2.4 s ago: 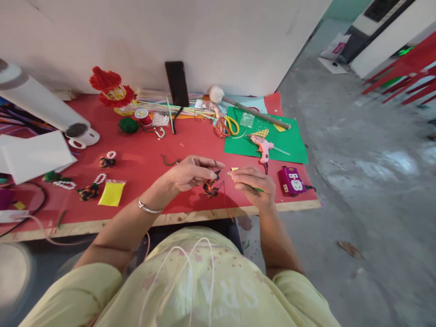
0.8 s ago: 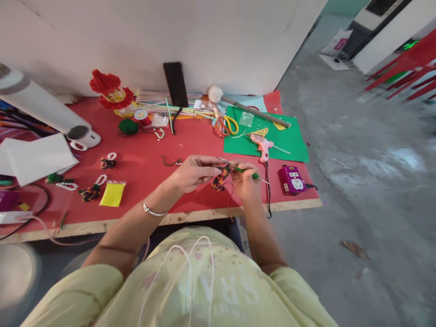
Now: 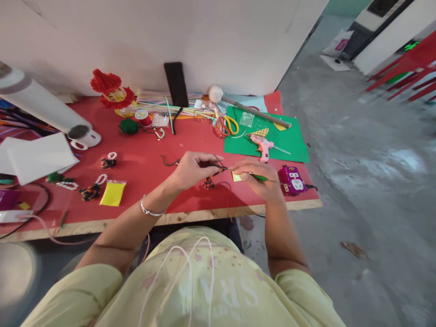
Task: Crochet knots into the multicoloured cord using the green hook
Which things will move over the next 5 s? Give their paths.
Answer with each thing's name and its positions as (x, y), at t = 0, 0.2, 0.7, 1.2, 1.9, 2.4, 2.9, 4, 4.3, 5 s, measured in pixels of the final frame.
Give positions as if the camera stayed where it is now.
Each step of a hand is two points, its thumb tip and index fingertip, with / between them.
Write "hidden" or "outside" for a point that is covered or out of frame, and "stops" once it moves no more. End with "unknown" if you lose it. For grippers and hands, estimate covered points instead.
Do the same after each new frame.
green crochet hook: (255, 177) (240, 192) (254, 185) (241, 183) (246, 187) (259, 186) (236, 189) (244, 189) (243, 185) (253, 174)
multicoloured crocheted cord: (210, 180) (222, 175) (206, 184) (214, 177) (215, 183) (212, 187) (219, 182) (216, 186) (226, 180) (209, 180)
left hand: (223, 171)/(223, 165) (226, 169)/(227, 157) (216, 178)/(221, 171) (222, 172)/(224, 160) (222, 173)/(223, 164) (219, 181)/(223, 173) (229, 168)/(227, 157) (228, 174)/(229, 162) (230, 173)/(229, 165) (220, 171)/(221, 168)
right hand: (240, 176)/(233, 175) (223, 182)/(222, 176) (236, 186)/(230, 184) (226, 176)/(224, 169) (227, 181)/(227, 174) (238, 186)/(236, 181) (227, 178)/(230, 174) (227, 180)/(226, 174) (232, 176)/(232, 170) (235, 175)/(229, 172)

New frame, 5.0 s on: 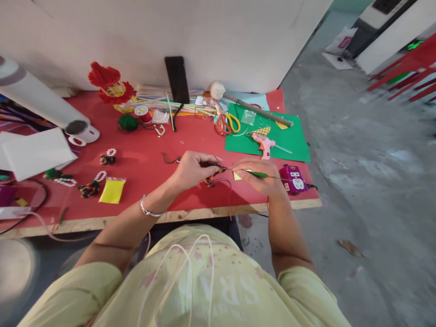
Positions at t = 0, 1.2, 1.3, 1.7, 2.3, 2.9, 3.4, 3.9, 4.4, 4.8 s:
green crochet hook: (256, 174) (243, 181) (237, 187) (251, 178) (261, 181) (243, 189) (259, 188) (250, 184) (251, 175) (260, 173)
multicoloured crocheted cord: (211, 179) (217, 175) (219, 172) (219, 181) (210, 187) (227, 180) (216, 186) (218, 185) (221, 185) (211, 185)
left hand: (222, 170)/(223, 166) (225, 168)/(224, 155) (227, 165)/(224, 151) (224, 170)/(224, 156) (220, 179)/(226, 171) (232, 171)/(232, 160) (223, 178)/(229, 169) (230, 175)/(233, 155) (228, 180)/(231, 166) (225, 177)/(228, 167)
right hand: (238, 173)/(232, 171) (229, 174)/(226, 167) (226, 174)/(225, 168) (236, 179)/(234, 170) (246, 183)/(240, 178) (230, 180)/(232, 173) (239, 188)/(239, 177) (237, 177)/(234, 171) (248, 177)/(236, 173) (244, 178)/(237, 176)

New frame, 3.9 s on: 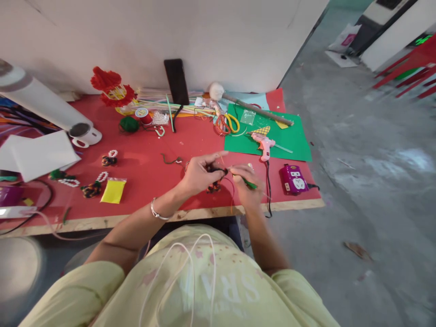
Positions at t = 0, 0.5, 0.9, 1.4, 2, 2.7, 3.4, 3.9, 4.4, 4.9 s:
green crochet hook: (247, 183) (247, 174) (255, 172) (250, 176) (245, 181) (238, 187) (252, 187) (231, 190) (249, 188) (241, 185)
multicoloured crocheted cord: (215, 184) (217, 184) (207, 185) (222, 179) (223, 184) (214, 186) (200, 183) (214, 187) (200, 184) (208, 187)
left hand: (226, 174)/(229, 154) (223, 179)/(227, 165) (221, 176)/(224, 166) (222, 174)/(225, 167) (222, 172)/(226, 163) (222, 173)/(223, 163) (215, 177)/(221, 168) (226, 171)/(225, 156) (216, 177)/(220, 169) (224, 174)/(225, 159)
right hand: (233, 176)/(230, 170) (244, 175)/(232, 172) (240, 177)/(233, 175) (225, 184)/(224, 180) (235, 174)/(229, 172) (222, 187)/(221, 176) (234, 192)/(230, 181) (222, 180)/(222, 172) (233, 191)/(230, 179) (228, 178)/(224, 171)

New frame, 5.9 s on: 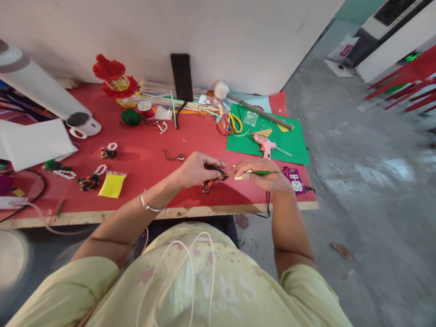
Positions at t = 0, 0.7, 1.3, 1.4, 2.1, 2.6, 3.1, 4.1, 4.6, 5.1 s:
green crochet hook: (258, 173) (251, 177) (245, 181) (244, 181) (253, 183) (250, 176) (253, 177) (255, 182) (250, 180) (234, 187)
multicoloured crocheted cord: (209, 183) (222, 175) (224, 180) (223, 179) (205, 180) (208, 182) (216, 183) (212, 182) (214, 185) (217, 181)
left hand: (221, 176)/(226, 172) (223, 171)/(226, 161) (224, 175)/(228, 164) (225, 174)/(228, 163) (222, 172)/(225, 164) (227, 175)/(229, 167) (227, 174)/(227, 171) (228, 170)/(226, 172) (230, 174)/(231, 170) (231, 172)/(231, 155)
right hand: (241, 178)/(236, 178) (223, 184)/(222, 178) (234, 175)/(229, 172) (233, 175)/(228, 172) (236, 186)/(234, 175) (247, 176)/(237, 173) (250, 173)/(243, 171) (245, 177)/(240, 175) (246, 176)/(239, 175) (224, 177)/(226, 171)

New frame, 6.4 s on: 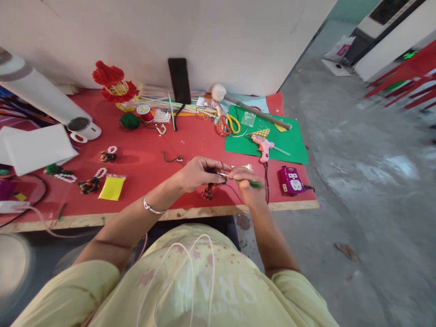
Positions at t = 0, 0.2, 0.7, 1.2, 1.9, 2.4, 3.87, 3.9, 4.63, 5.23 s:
green crochet hook: (248, 182) (241, 187) (245, 174) (253, 171) (247, 184) (244, 175) (236, 128) (236, 128) (225, 122) (224, 122)
multicoloured crocheted cord: (209, 189) (210, 189) (224, 178) (204, 180) (211, 186) (219, 180) (216, 153) (216, 153) (210, 158) (209, 158)
left hand: (226, 182)/(230, 172) (228, 175)/(230, 163) (225, 173)/(226, 165) (221, 171)/(223, 164) (217, 172)/(221, 166) (221, 171)/(226, 163) (221, 137)/(215, 139) (220, 136)/(214, 139) (208, 137)/(204, 142) (207, 138)/(204, 143)
right hand: (242, 184)/(234, 178) (228, 181)/(225, 174) (238, 171)/(230, 170) (239, 172)/(233, 172) (229, 182)/(223, 178) (233, 170)/(228, 168) (224, 146)/(222, 145) (224, 145)/(222, 145) (215, 140)/(215, 142) (214, 142)/(213, 142)

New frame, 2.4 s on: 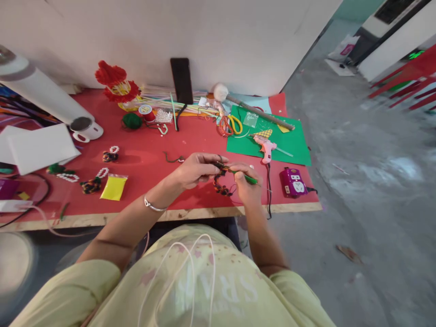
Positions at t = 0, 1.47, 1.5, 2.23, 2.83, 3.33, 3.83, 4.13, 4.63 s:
green crochet hook: (246, 177) (238, 130) (238, 129) (228, 124) (226, 124) (227, 128) (230, 131) (230, 132) (234, 135)
multicoloured crocheted cord: (221, 182) (218, 155) (217, 155) (212, 159) (211, 159) (213, 160) (215, 163) stops
left hand: (223, 173)/(228, 164) (223, 138)/(217, 141) (223, 138)/(216, 140) (210, 139)/(206, 144) (209, 140)/(206, 145) (210, 141)/(208, 146) (212, 143)/(208, 149) (213, 143)/(207, 149) (217, 146)/(209, 151)
right hand: (235, 172)/(230, 170) (226, 147)/(224, 146) (227, 147)/(224, 147) (218, 142)/(217, 144) (216, 144)/(215, 143) (217, 144)/(218, 147) unknown

